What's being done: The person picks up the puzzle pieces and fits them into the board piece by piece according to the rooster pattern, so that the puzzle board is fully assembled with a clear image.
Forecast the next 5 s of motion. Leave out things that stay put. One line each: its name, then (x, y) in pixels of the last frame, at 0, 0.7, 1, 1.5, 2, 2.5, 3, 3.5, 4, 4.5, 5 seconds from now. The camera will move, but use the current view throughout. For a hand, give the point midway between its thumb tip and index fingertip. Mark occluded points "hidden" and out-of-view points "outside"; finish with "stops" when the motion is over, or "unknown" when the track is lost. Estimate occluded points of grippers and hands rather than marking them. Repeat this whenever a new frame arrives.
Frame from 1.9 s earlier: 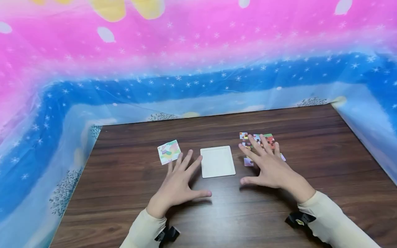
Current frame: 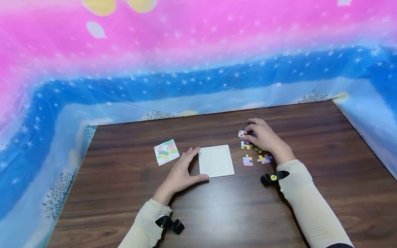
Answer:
white puzzle corner piece with red sun: (242, 134) (220, 144) (213, 151) (210, 153) (204, 154) stops
purple and green puzzle corner piece: (280, 156) (280, 156) (280, 156) (280, 156) (280, 156) (280, 156) (280, 156) (280, 158) (272, 157) (229, 164) (225, 166)
right hand: (239, 135) (218, 145) (211, 151) (207, 153) (202, 153) (215, 141) (269, 148) (274, 157) (267, 157) (226, 163) (219, 160)

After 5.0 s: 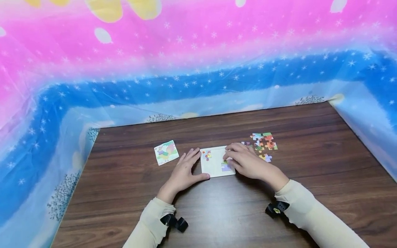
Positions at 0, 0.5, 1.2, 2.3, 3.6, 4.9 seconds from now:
lilac and pink puzzle corner piece: hidden hidden (248, 161) (233, 163) (209, 170) (210, 171)
right hand: (220, 160) (223, 163) (243, 160) (231, 163) (206, 169) (264, 133)

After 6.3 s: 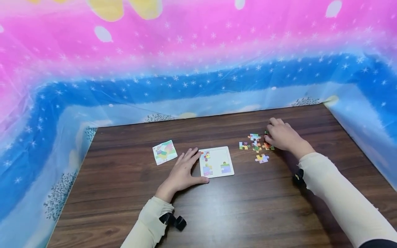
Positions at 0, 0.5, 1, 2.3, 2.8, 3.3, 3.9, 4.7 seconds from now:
green and red puzzle corner piece: (266, 134) (262, 133) (235, 146) (221, 152) stops
orange and green puzzle edge piece: (268, 146) (268, 146) (268, 146) (268, 146) (267, 146) (268, 147) (266, 147) (222, 159)
right hand: (260, 135) (255, 134) (229, 147) (226, 146) (261, 142) (263, 147) (260, 148) (219, 159)

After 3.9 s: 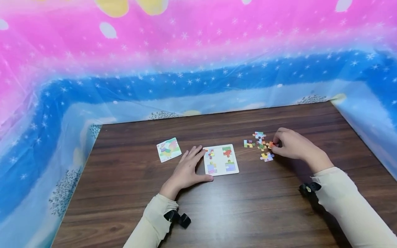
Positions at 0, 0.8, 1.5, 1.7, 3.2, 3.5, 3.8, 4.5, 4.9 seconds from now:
orange and green puzzle edge piece: (271, 145) (227, 157) stops
right hand: (265, 146) (223, 158) (224, 157) (224, 158) (223, 157) (223, 159) (219, 158) (222, 157) (223, 158)

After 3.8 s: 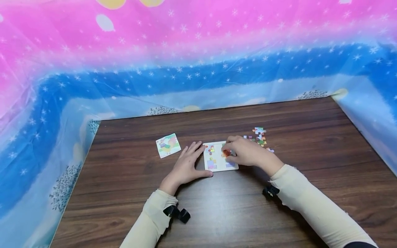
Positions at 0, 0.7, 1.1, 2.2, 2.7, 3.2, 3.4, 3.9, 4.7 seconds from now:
right hand: (219, 154) (222, 153) (222, 154) (220, 156) (222, 155) (223, 159) (223, 157) (229, 150) (254, 130)

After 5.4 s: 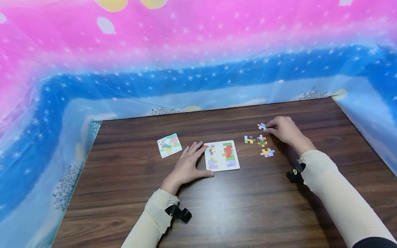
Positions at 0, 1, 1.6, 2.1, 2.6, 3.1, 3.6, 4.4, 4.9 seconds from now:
light blue puzzle edge piece: (263, 127) (265, 128) (267, 128) (259, 131) (224, 145) (219, 147) stops
right hand: (259, 127) (264, 129) (267, 129) (257, 132) (225, 142) (219, 145) (214, 148) (237, 138) (244, 139)

